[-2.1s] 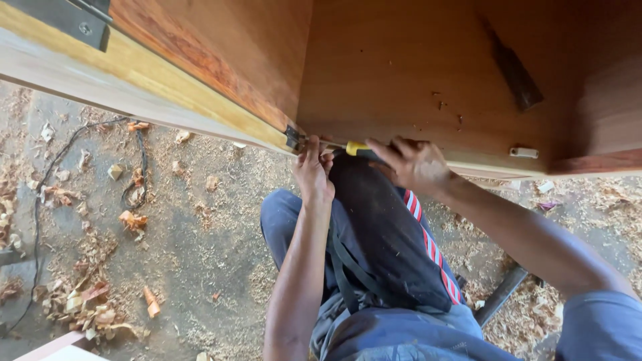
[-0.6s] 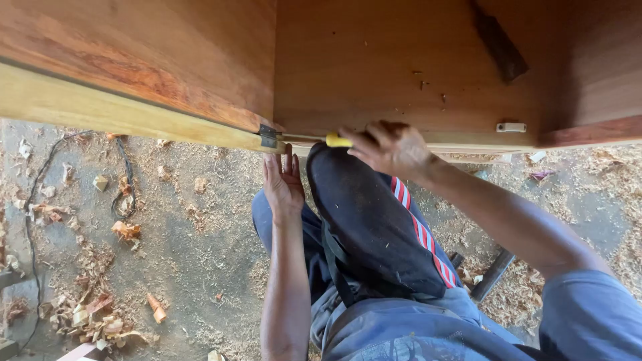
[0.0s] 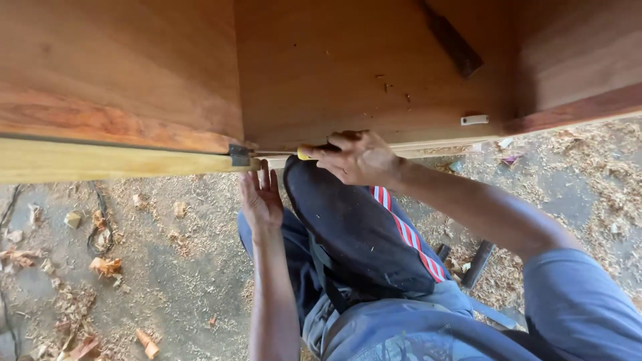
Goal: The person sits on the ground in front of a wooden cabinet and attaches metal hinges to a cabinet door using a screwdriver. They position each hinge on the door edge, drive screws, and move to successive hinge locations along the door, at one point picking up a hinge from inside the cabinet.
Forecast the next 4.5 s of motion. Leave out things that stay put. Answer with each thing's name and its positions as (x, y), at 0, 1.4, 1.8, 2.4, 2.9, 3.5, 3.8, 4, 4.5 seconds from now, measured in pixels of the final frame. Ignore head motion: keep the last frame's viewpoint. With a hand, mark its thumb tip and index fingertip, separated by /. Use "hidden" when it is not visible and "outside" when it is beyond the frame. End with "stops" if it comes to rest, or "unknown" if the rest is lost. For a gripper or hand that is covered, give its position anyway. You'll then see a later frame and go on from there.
yellow and black screwdriver: (306, 153) (422, 65) (406, 63) (373, 114) (359, 128) (230, 70) (171, 33) (161, 27) (187, 13)
small dark screw: hidden hidden hidden (300, 92) (286, 105) (45, 64) outside outside outside
left hand: (241, 177)/(243, 163) (383, 148)/(382, 143) (379, 119)/(380, 106) (293, 96)/(301, 91) (280, 107)/(284, 101) (67, 87)/(44, 52) (18, 56)/outside (6, 56)/outside (64, 47)/outside
right hand: (319, 165)/(302, 149) (412, 90)/(429, 80) (403, 97)/(415, 79) (404, 143)/(405, 111) (396, 145)/(389, 133) (332, 110)/(298, 47) (308, 78)/(249, 6) (310, 74)/(246, 4) (318, 51)/(321, 8)

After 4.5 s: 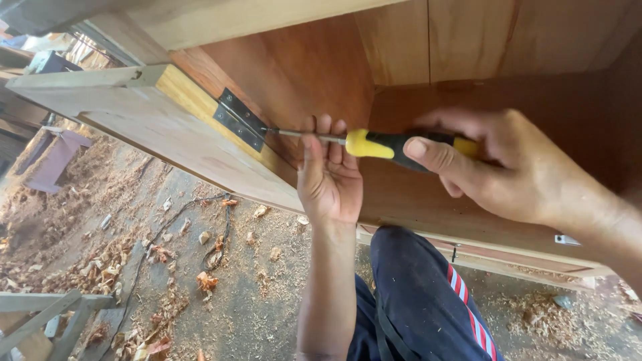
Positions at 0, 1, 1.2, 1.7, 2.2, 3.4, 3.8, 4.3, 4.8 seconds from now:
yellow and black screwdriver: (358, 142) (353, 148) (360, 150) (404, 133) (420, 126) (424, 138) (424, 138) (417, 140) (434, 131)
small dark screw: (268, 129) (256, 133) (261, 139) (305, 105) (320, 100) (324, 115) (323, 118) (314, 122) (330, 109)
left hand: (300, 146)/(306, 121) (291, 139)/(298, 122) (300, 134)/(304, 124) (343, 132)/(355, 114) (336, 125)/(353, 110) (337, 130)/(353, 110) (342, 132)/(356, 106) (369, 137)/(382, 119) (356, 136)/(371, 118)
right hand: (422, 174)/(428, 152) (423, 174)/(395, 149) (418, 175)/(413, 128) (445, 160)/(450, 138) (460, 157)/(472, 120) (456, 166)/(474, 135) (472, 172)/(482, 149) (456, 174)/(471, 122) (471, 161)/(480, 120)

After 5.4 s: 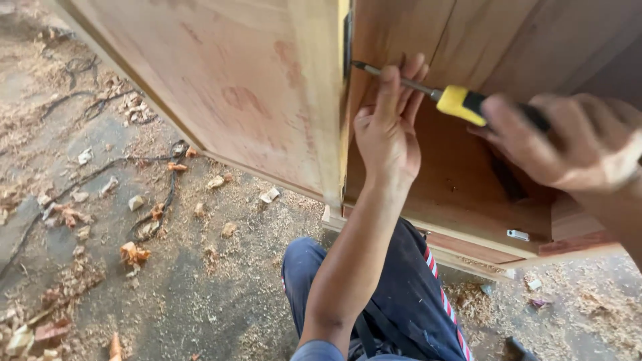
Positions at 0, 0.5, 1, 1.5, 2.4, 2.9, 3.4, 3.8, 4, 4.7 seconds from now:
yellow and black screwdriver: (451, 100) (443, 101) (455, 91) (434, 96) (466, 110) (455, 112) (449, 104) (438, 114) (441, 117) (442, 111)
small dark screw: (356, 64) (352, 66) (361, 64) hidden hidden (369, 84) (358, 78) (344, 84) (352, 86) (354, 86)
left hand: (389, 79)/(401, 63) (377, 83)/(385, 62) (380, 80)/(387, 61) (365, 83)/(376, 66) (369, 82)/(388, 74) (374, 99)/(383, 76) (376, 95)/(379, 79) (384, 99)/(389, 79) (370, 98)/(378, 80) (371, 97)/(375, 75)
right hand: (484, 139)/(511, 86) (474, 132)/(481, 94) (485, 124)/(506, 86) (464, 123)/(481, 76) (504, 141)/(497, 106) (495, 136)/(481, 105) (479, 143)/(479, 110) (477, 158)/(483, 118) (486, 143)/(485, 110) (477, 144)/(482, 116)

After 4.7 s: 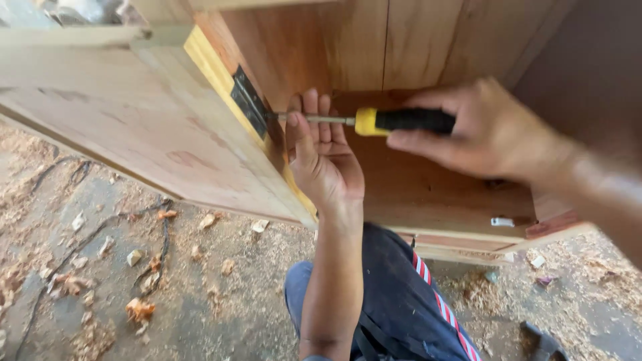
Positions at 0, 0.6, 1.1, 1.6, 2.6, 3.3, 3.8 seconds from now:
yellow and black screwdriver: (366, 122) (362, 128) (355, 132) (354, 130) (353, 135) (349, 123) (336, 128)
small dark screw: (273, 115) (265, 118) (260, 122) (259, 126) hidden (260, 116) (250, 124)
left hand: (292, 123)/(296, 98) (295, 127)/(299, 103) (285, 128)/(286, 109) (278, 133)/(284, 114) (265, 131)/(271, 108) (112, 206)/(115, 206) outside/(28, 161)
right hand: (404, 149)/(406, 119) (405, 140)/(389, 111) (396, 148)/(379, 123) (410, 145)/(375, 129) (389, 157)/(366, 126) (405, 138)/(346, 125) (360, 133)/(338, 129)

